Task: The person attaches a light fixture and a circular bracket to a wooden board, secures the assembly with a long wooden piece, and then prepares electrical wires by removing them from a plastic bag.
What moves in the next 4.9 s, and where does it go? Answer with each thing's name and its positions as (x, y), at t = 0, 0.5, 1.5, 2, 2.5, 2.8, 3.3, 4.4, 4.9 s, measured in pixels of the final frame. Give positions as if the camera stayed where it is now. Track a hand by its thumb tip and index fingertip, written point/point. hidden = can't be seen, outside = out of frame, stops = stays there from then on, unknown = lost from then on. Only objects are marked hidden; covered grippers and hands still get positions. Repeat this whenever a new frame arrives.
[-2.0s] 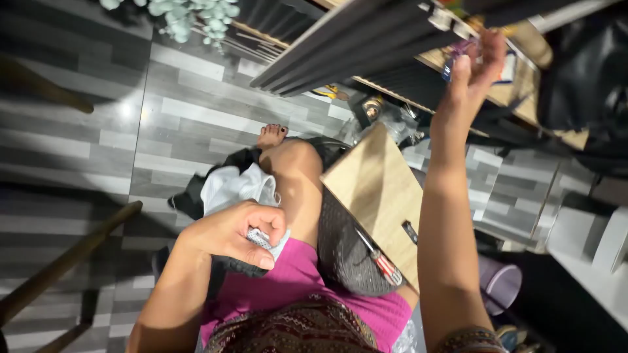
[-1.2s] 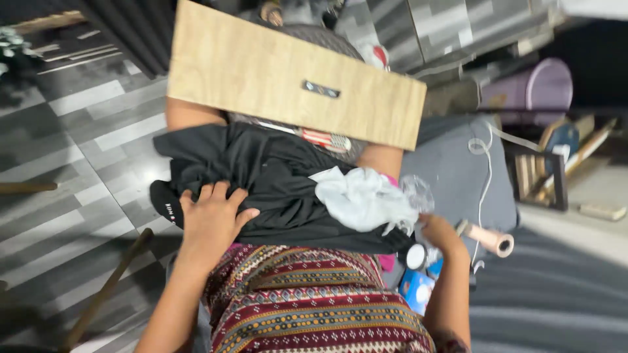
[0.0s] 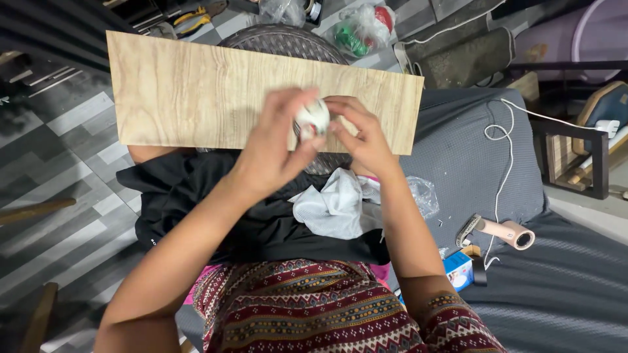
red and white screwdriver: (310, 122) (279, 76) (326, 91) (300, 84) (306, 86) (326, 107) (315, 108) (315, 113) (318, 87)
left hand: (319, 142)/(309, 95) (265, 57)/(276, 47) (374, 78)/(352, 72) (335, 58)/(300, 46) (355, 60)/(313, 41) (343, 138)/(350, 99) (319, 150)/(336, 117) (347, 95)/(343, 52) (352, 86)/(343, 47)
right hand: (332, 127)/(326, 111) (291, 114)/(290, 99) (312, 84)/(305, 72) (298, 78)/(294, 68) (294, 87)/(291, 76) (291, 88)/(288, 79) (293, 85)/(290, 76) (278, 111)/(283, 80) (280, 95)/(283, 72)

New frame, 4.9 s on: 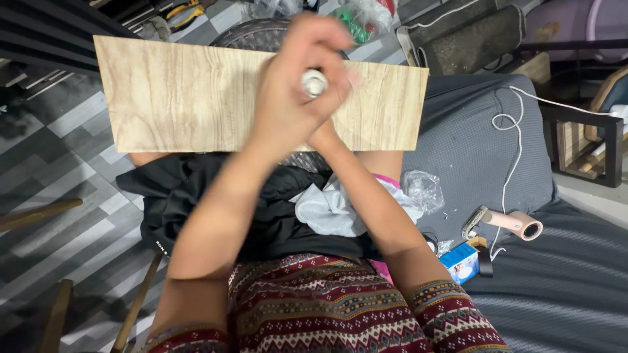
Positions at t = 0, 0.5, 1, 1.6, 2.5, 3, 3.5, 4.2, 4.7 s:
red and white screwdriver: (313, 83) (298, 91) (309, 86) (279, 77) (303, 107) (311, 103) (297, 79) (301, 107) (279, 84)
left hand: (349, 83)/(339, 44) (339, 62)/(295, 40) (345, 69)/(318, 47) (323, 54)/(292, 28) (316, 147)/(347, 121) (326, 133)/(338, 113) (327, 69)/(308, 35) (317, 134)/(343, 98) (315, 62)/(265, 26)
right hand: (282, 94)/(285, 71) (283, 93)/(285, 79) (289, 90)/(288, 86) (282, 102)/(286, 81) (286, 104)/(293, 82) (280, 101)/(286, 77) (275, 110)/(279, 83) (274, 108)/(274, 89) (264, 106)/(268, 83)

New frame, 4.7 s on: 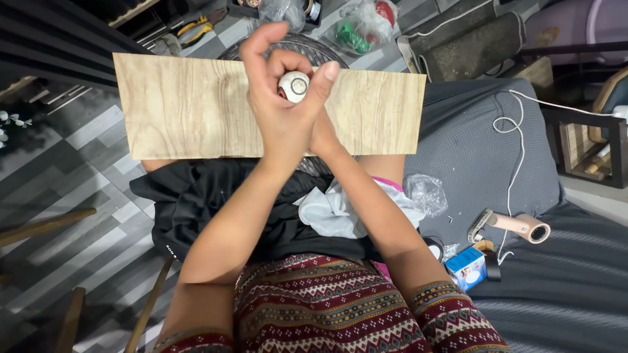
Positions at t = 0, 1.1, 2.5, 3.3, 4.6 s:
red and white screwdriver: (293, 87) (313, 107) (228, 144) (228, 144) (290, 104)
left hand: (331, 67)/(283, 30) (326, 143)/(363, 101) (288, 94)/(278, 100) (287, 95)/(277, 101) (321, 84)/(311, 97)
right hand: (278, 106)/(283, 83) (315, 118)/(321, 106) (319, 114)/(326, 99) (319, 113)/(325, 97) (298, 123)/(301, 110)

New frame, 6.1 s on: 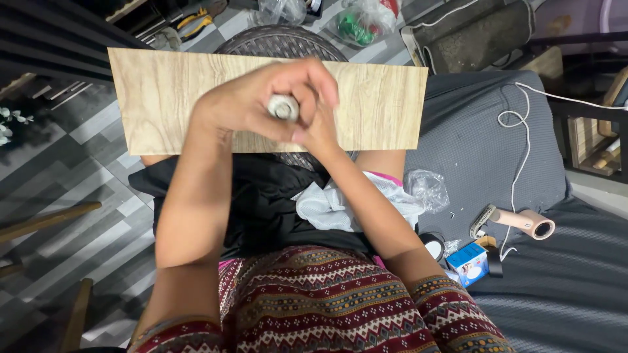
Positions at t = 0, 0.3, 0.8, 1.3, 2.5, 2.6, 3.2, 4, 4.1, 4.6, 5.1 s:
red and white screwdriver: (283, 108) (281, 100) (295, 95) (309, 106) (215, 132) (215, 131) (215, 130) (294, 68) (293, 64) (284, 68) (294, 66)
black metal bracket: hidden hidden hidden hidden (298, 98) (297, 98) (297, 98) (306, 101) (307, 101) (312, 102) hidden
left hand: (306, 143)/(334, 102) (325, 85)/(282, 50) (336, 86)/(304, 47) (329, 141)/(361, 98) (278, 91)/(269, 95) (278, 92)/(270, 94) (278, 95)/(270, 95) (325, 38)/(320, 57) (321, 38)/(315, 57) (307, 42)/(305, 59) (319, 38)/(308, 54)
right hand: (282, 116)/(289, 93) (282, 110)/(293, 85) (287, 105)/(294, 87) (295, 101)/(297, 88) (314, 112)/(321, 94) (314, 111)/(321, 94) (314, 111)/(320, 96) (315, 114)/(319, 98) (315, 114)/(319, 96) (315, 113)/(319, 95) (319, 113)/(322, 102)

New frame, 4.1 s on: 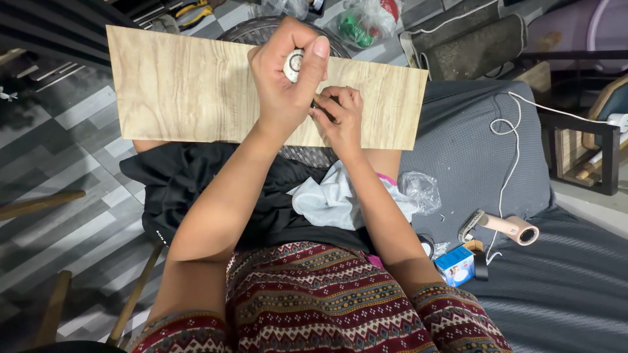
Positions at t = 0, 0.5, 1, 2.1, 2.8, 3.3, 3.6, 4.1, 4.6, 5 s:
red and white screwdriver: (294, 66) (285, 69) (295, 67) (299, 82) (319, 67) (169, 111) (208, 130) (211, 135) (209, 47) (134, 94)
black metal bracket: (303, 101) (309, 103) hidden hidden hidden (293, 99) (294, 97) (292, 95) (292, 96) (284, 99)
left hand: (323, 39)/(316, 59) (309, 43)/(306, 60) (320, 40)/(309, 56) (324, 109)/(331, 77) (349, 78)/(347, 44) (271, 60)/(251, 61) (279, 95)/(267, 97) (276, 90)/(266, 94) (236, 34)/(223, 38) (155, 81)/(153, 81)
right hand: (311, 115)/(316, 97) (312, 114)/(315, 96) (316, 113)/(318, 103) (310, 114)/(314, 101) (310, 113)/(313, 101) (311, 109)/(317, 93) (313, 107)/(318, 93) (311, 105)/(317, 92) (312, 109)/(321, 89) (398, 89)/(400, 74)

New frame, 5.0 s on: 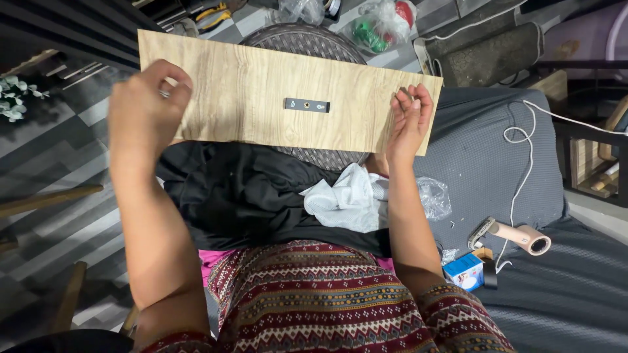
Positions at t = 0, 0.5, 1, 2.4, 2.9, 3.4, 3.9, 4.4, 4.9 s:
red and white screwdriver: (165, 92) (221, 151) (225, 149) (353, 104) (320, 109) (332, 113) (317, 105) (325, 93) (314, 130)
black metal bracket: (306, 105) (312, 106) (312, 106) (293, 102) hidden hidden hidden hidden hidden
left hand: (186, 82)/(184, 81) (287, 114)/(291, 96) (289, 113)/(291, 99) (379, 87)/(364, 85) (350, 87)/(331, 89) (344, 140)/(339, 121) (346, 79)/(320, 73) (348, 108)/(355, 75) (324, 167)/(336, 140)
right hand: (415, 102)/(417, 87) (328, 116)/(335, 105) (328, 116)/(334, 105) (340, 112)/(349, 99) (334, 127)/(338, 117) (323, 124)/(332, 107) (318, 128)/(322, 116) (319, 130)/(324, 118) (322, 127)/(330, 112)

